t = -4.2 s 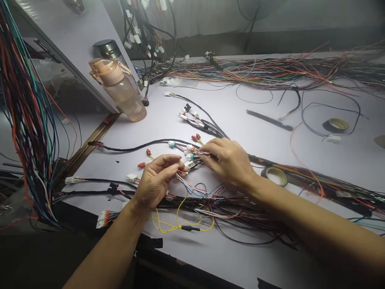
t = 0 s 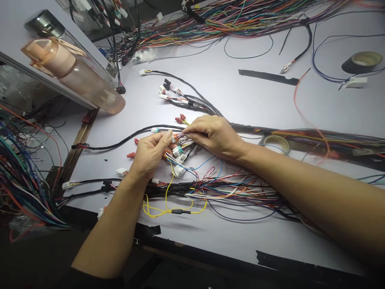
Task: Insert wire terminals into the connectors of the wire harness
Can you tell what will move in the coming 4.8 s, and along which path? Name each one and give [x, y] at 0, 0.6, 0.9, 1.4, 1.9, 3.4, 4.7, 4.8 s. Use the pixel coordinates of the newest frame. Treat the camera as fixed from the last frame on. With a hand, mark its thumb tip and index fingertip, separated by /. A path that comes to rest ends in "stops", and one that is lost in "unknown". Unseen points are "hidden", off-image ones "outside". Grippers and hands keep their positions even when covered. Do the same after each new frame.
white and orange connector with yellow wire: [165, 153] [166, 154] [166, 155] [163, 155] [163, 155] [166, 156] [160, 173] [159, 171]
left hand: [174, 133]/[176, 145] [174, 132]/[176, 145] [174, 133]/[176, 146] [173, 135]/[176, 145] [172, 135]/[176, 142] [172, 138]/[168, 123] [165, 178]/[166, 167] [164, 176]/[165, 166]
right hand: [186, 136]/[182, 137] [187, 136]/[183, 137] [188, 136]/[183, 137] [186, 136]/[183, 138] [186, 136]/[182, 138] [310, 191]/[290, 175] [315, 204]/[307, 191] [317, 202]/[314, 196]

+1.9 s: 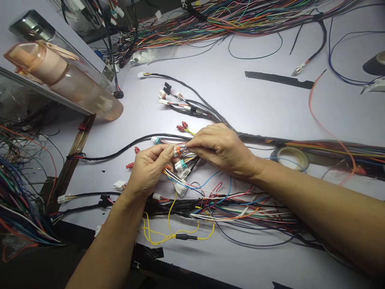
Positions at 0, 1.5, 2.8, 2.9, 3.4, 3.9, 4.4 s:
white and orange connector with yellow wire: [165, 169] [168, 168] [162, 188] [161, 187] [162, 186] [154, 198] [155, 196]
left hand: [175, 147]/[179, 153] [175, 151]/[170, 132] [168, 194]/[168, 182] [167, 193]/[167, 181] [165, 192]/[166, 180] [165, 199]/[166, 189] [164, 199]/[165, 187]
right hand: [190, 149]/[186, 149] [348, 228]/[318, 204] [343, 231]/[332, 215] [344, 228]/[340, 220] outside/[373, 279] [259, 254]/[242, 232] [282, 280]/[266, 256]

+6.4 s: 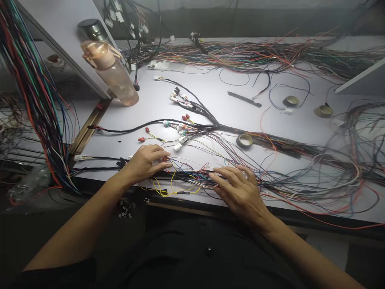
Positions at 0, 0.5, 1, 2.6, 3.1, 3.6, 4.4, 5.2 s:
left hand: [170, 163]/[170, 157] [182, 149]/[179, 145] [181, 148]/[183, 143] [181, 122]/[184, 124] [181, 128]/[183, 122] [180, 124]/[183, 128] [181, 123]/[183, 133] [182, 122]/[180, 134]
right hand: [217, 186]/[211, 176] [204, 179]/[200, 171] [206, 178]/[201, 169] [215, 166]/[200, 169] unknown

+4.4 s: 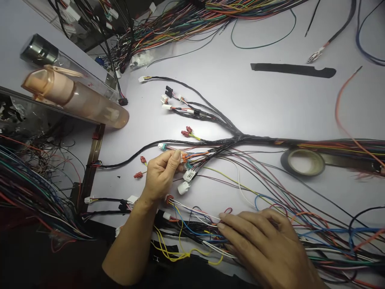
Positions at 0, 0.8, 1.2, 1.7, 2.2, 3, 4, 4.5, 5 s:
white and orange connector on branched harness: [183, 157] [184, 156] [183, 148] [181, 154] stops
white and orange connector with yellow wire: [168, 199] [168, 199] [168, 199] [168, 199] [168, 199] [168, 199] [162, 217] [159, 229] [155, 218]
loose orange-red wire: [343, 128] [343, 128] [343, 128] [343, 128] [343, 128] [343, 128] [344, 136] hidden [257, 184]
left hand: [178, 153]/[185, 165] [180, 152]/[182, 167] [183, 150]/[182, 144] [186, 188]/[181, 160] [227, 253]/[238, 244] [158, 235]/[157, 219] unknown
right hand: [232, 242]/[219, 227] [230, 241]/[220, 228] [233, 254]/[224, 233] outside outside outside outside/[379, 203] unknown

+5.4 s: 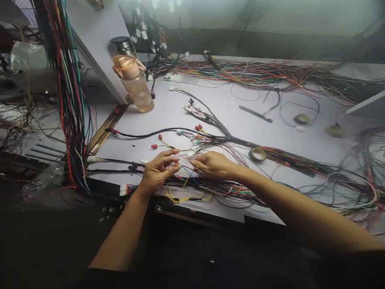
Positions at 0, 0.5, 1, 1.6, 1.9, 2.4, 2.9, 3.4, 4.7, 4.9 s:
loose orange-red wire: [191, 161] [182, 158] [187, 159] [187, 164] [189, 161] [191, 164] [190, 167] stops
right hand: [189, 163]/[199, 173] [176, 157]/[174, 157] [183, 158]/[188, 166] [186, 164]/[184, 165] [188, 161]/[187, 165] [192, 163]/[195, 170] [194, 166]/[197, 173] stops

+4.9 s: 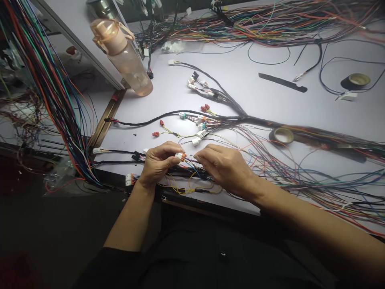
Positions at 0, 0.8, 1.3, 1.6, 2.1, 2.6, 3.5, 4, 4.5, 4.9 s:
white and orange connector with yellow wire: [181, 157] [184, 150] [185, 147] [184, 149] [184, 150] [184, 151] [184, 156] stops
loose orange-red wire: [194, 157] [201, 149] [192, 162] [194, 153] [192, 152] [192, 153] [190, 158] stops
left hand: [181, 161]/[180, 153] [182, 146]/[186, 146] [182, 143]/[187, 146] [182, 144]/[187, 149] [181, 147]/[187, 148] [182, 149]/[187, 148] [183, 155]/[187, 153] stops
right hand: [200, 158]/[200, 164] [206, 149]/[202, 153] [198, 164]/[199, 172] [199, 155]/[203, 163] [199, 154]/[203, 163] [196, 154]/[202, 166] [192, 161]/[191, 166] [193, 161]/[191, 161] [191, 162]/[192, 162] [190, 158]/[191, 162]

